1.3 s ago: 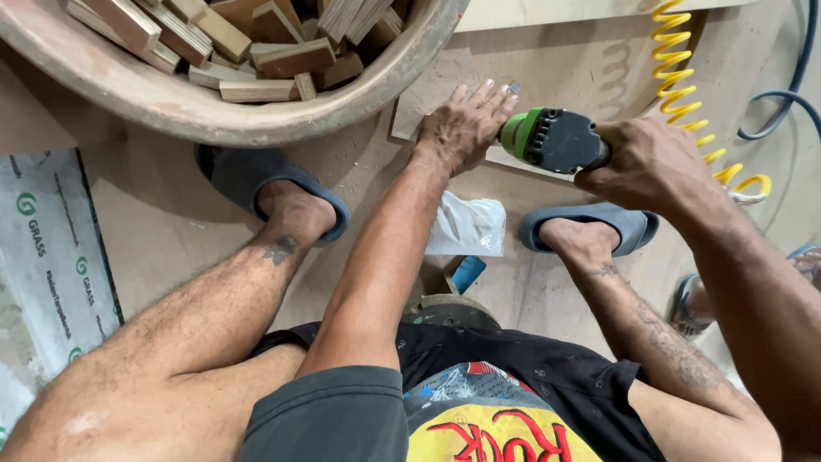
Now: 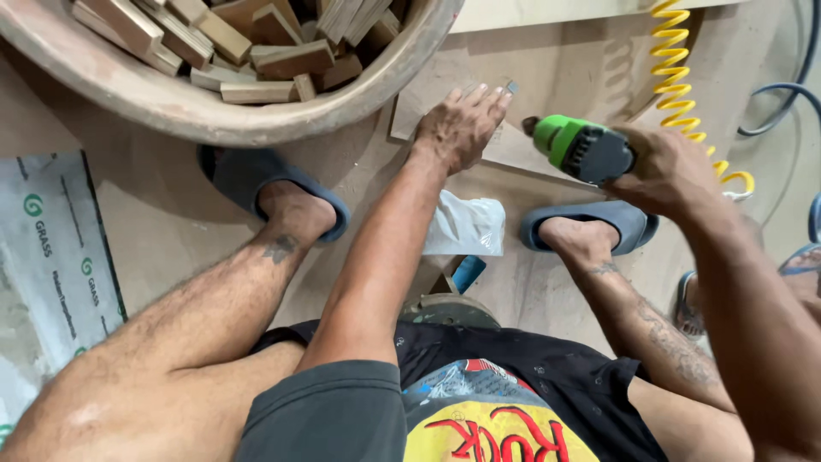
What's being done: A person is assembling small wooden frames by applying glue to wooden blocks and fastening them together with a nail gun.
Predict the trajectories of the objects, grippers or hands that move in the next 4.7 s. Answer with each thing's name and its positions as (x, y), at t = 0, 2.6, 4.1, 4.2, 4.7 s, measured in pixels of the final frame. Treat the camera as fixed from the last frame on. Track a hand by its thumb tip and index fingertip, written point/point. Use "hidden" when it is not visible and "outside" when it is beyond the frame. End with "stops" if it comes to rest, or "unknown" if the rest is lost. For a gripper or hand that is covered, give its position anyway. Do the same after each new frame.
green pneumatic nail gun: (584, 149) (585, 161) (599, 166) stops
white plastic glue bag: (467, 226) (467, 226) (473, 231) (470, 232) (483, 323)
pale plywood block: hidden hidden (252, 30) (294, 90) (433, 215)
right hand: (608, 179)/(598, 144) (549, 240)/(573, 203) (415, 218)/(437, 201) (421, 217)/(438, 207) (461, 251)/(461, 259)

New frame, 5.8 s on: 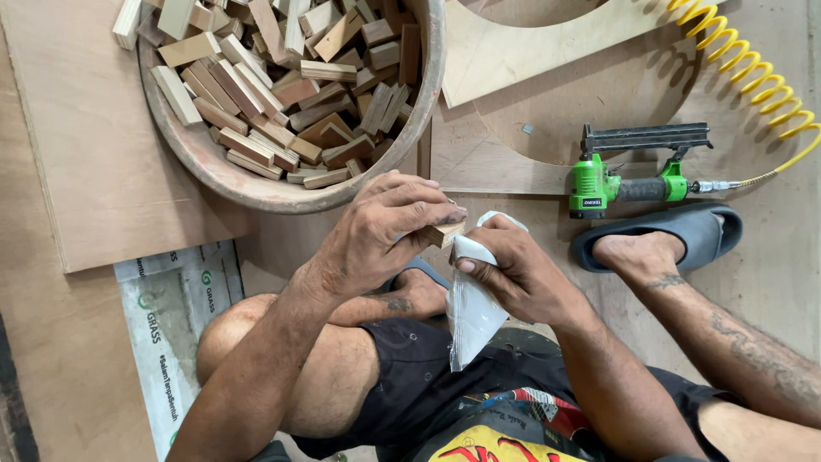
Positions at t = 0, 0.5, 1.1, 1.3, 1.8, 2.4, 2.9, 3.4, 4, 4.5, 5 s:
white plastic glue bag: (477, 299) (495, 251) (512, 275) stops
pale plywood block: (444, 232) (341, 135) (286, 77) (277, 71) (462, 133) (556, 130) (574, 165) (561, 182) (555, 191) (556, 202) (555, 204)
brown-faced plywood block: (328, 72) (328, 72) (328, 72) (332, 60) (522, 170) (535, 173) (485, 175) (469, 174) (495, 180) (502, 193) (505, 197)
left hand: (447, 229)/(457, 216) (358, 152)/(351, 139) (317, 78)/(291, 79) (312, 64)/(291, 66) (500, 155)/(488, 129) (530, 178)/(519, 146) (456, 137)/(480, 119) (463, 152)/(483, 117) (501, 204)/(500, 159) (517, 219)/(514, 170) (522, 222)/(515, 176)
right hand: (457, 261)/(456, 270) (467, 229)/(484, 234) (484, 245)/(491, 210) (485, 213)/(491, 185) (529, 190)/(505, 170) (530, 201)/(549, 165) (559, 195)/(607, 160) (571, 199)/(582, 178) (556, 216)/(559, 188) (560, 223)/(561, 200) (562, 224)/(563, 208)

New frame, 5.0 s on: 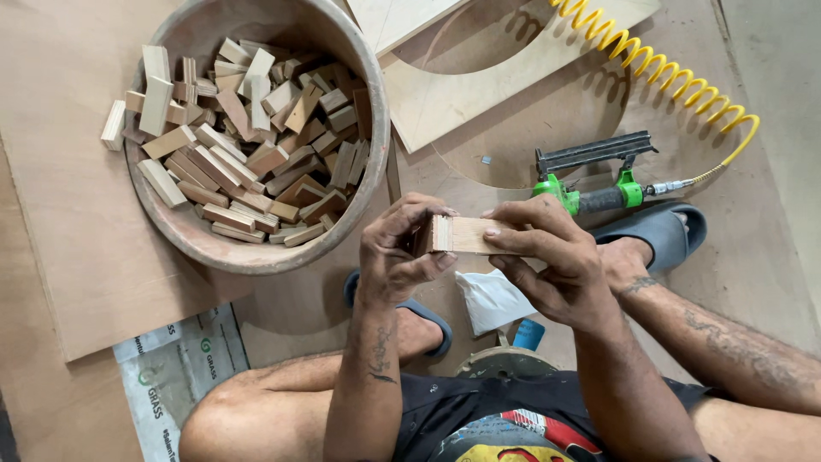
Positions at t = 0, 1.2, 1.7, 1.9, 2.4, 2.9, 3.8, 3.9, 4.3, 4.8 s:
green pneumatic nail gun: (590, 184) (590, 184) (590, 184) (590, 184) (589, 185) (547, 199) (491, 177) (488, 177) (487, 182) (517, 181)
pale plywood block: (478, 235) (472, 209) (474, 209) (473, 209) (465, 203) hidden hidden hidden hidden hidden
brown-faced plywood block: (437, 234) (461, 206) (462, 207) (461, 207) hidden hidden hidden hidden hidden hidden
left hand: (458, 253)/(447, 213) (463, 213)/(459, 193) (464, 214)/(460, 195) (464, 214)/(460, 194) (466, 212)/(462, 195) (468, 208)/(466, 199) (480, 200)/(476, 193) (481, 199)/(476, 193) (481, 201)/(476, 193) (477, 195)/(475, 196)
right hand: (489, 251)/(484, 238) (465, 213)/(460, 195) (469, 217)/(467, 191) (465, 224)/(468, 198) (592, 215)/(583, 175) (574, 208)/(572, 198) (520, 196)/(538, 188) (520, 195)/(535, 186) (521, 199)/(538, 189) (550, 198)/(555, 183)

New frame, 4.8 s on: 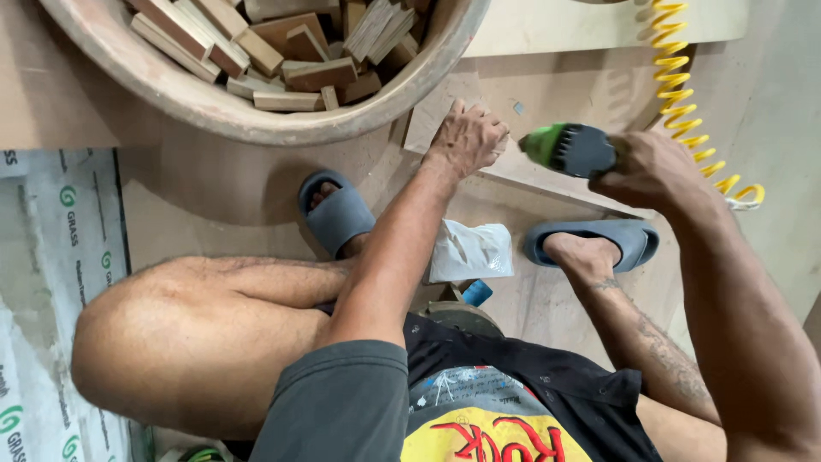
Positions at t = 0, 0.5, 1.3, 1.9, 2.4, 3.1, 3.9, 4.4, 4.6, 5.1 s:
green pneumatic nail gun: (573, 150) (586, 180) (588, 186) stops
white plastic glue bag: (471, 252) (471, 252) (465, 247) (467, 252) (472, 260) (528, 299) (530, 315) (529, 307) (502, 250) (523, 251)
reddish plywood block: hidden hidden (257, 16) hidden hidden (460, 185) (469, 206) (471, 196) (464, 178) (480, 190)
pinkish plywood block: hidden hidden hidden hidden hidden (508, 201) (514, 229) (515, 225) (508, 205) (517, 201)
cream plywood block: hidden hidden hidden hidden outside (451, 253) (452, 253) (458, 248) (461, 250) (477, 289)
left hand: (501, 141)/(495, 141) (485, 146)/(483, 137) (273, 39)/outside outside outside (479, 178)/(476, 176) (466, 196)/(488, 192) (478, 189)/(493, 184) (478, 183)/(488, 178) (501, 227)/(510, 208)
right hand: (603, 183)/(606, 169) (576, 209)/(577, 167) (433, 236)/(451, 212) (433, 246)/(454, 230) (441, 238)/(457, 237) (528, 261)/(535, 264) (519, 276)/(517, 279) (521, 268)/(520, 272) (480, 230)/(494, 233) (517, 234)/(515, 173)

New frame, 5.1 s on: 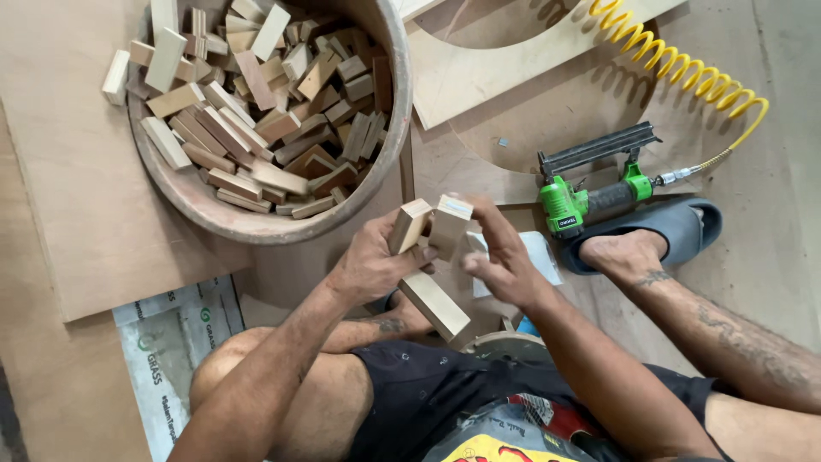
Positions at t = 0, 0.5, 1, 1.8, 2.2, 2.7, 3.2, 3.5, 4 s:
reddish plywood block: (409, 227) (395, 231) (421, 252) (431, 261) (433, 263) (438, 262) (439, 257) (443, 255) (481, 200)
pinkish plywood block: (449, 226) (466, 246) (480, 272) (480, 270) (483, 271) (488, 265) (492, 259) (492, 258) (500, 201)
cream plywood block: (434, 304) (440, 296) (466, 307) (466, 297) (470, 299) (478, 291) (478, 285) (481, 282) hidden
left hand: (438, 249)/(440, 233) (396, 238)/(411, 218) (420, 278)/(423, 226) (437, 284)/(437, 239) (446, 286)/(442, 243) (453, 284)/(445, 240) (455, 279)/(446, 237) (461, 280)/(451, 237) (486, 209)/(477, 186)
right hand: (460, 251)/(449, 204) (489, 267)/(468, 227) (497, 294)/(483, 269) (498, 291)/(485, 266) (502, 291)/(486, 265) (506, 287)/(491, 262) (508, 280)/(496, 255) (507, 278)/(496, 252) (500, 205)/(492, 186)

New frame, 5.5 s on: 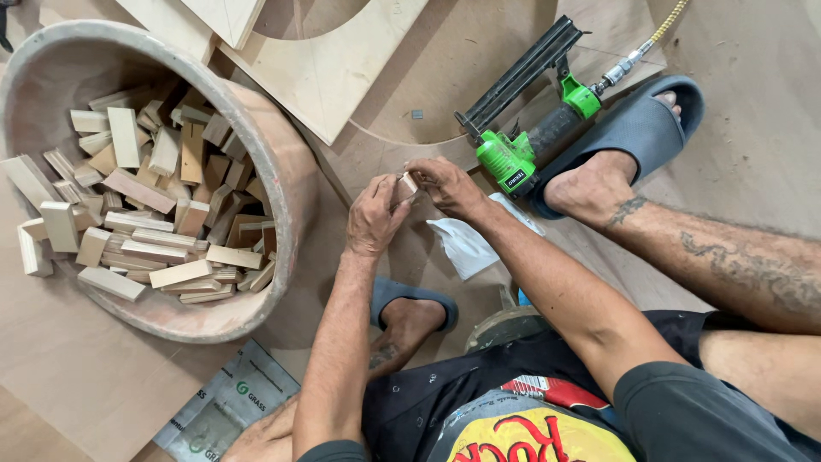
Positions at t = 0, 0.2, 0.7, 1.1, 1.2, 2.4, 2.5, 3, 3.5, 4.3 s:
green pneumatic nail gun: (536, 118) (536, 118) (536, 118) (536, 118) (536, 118) (526, 116) (533, 115) (493, 131) (423, 160) (421, 164)
left hand: (408, 200)/(395, 178) (408, 199)/(396, 178) (410, 195)/(397, 177) (411, 191)/(395, 176) (412, 191)/(395, 175) (404, 198)/(395, 159) (403, 197)/(397, 156) (408, 190)/(407, 147) stops
right hand: (418, 184)/(402, 171) (419, 185)/(404, 170) (418, 184)/(403, 170) (422, 200)/(410, 184) (418, 197)/(407, 176) (548, 165)/(514, 108) (562, 169)/(522, 105) (520, 150)/(531, 122) (458, 177)/(477, 160) (458, 177)/(471, 162)

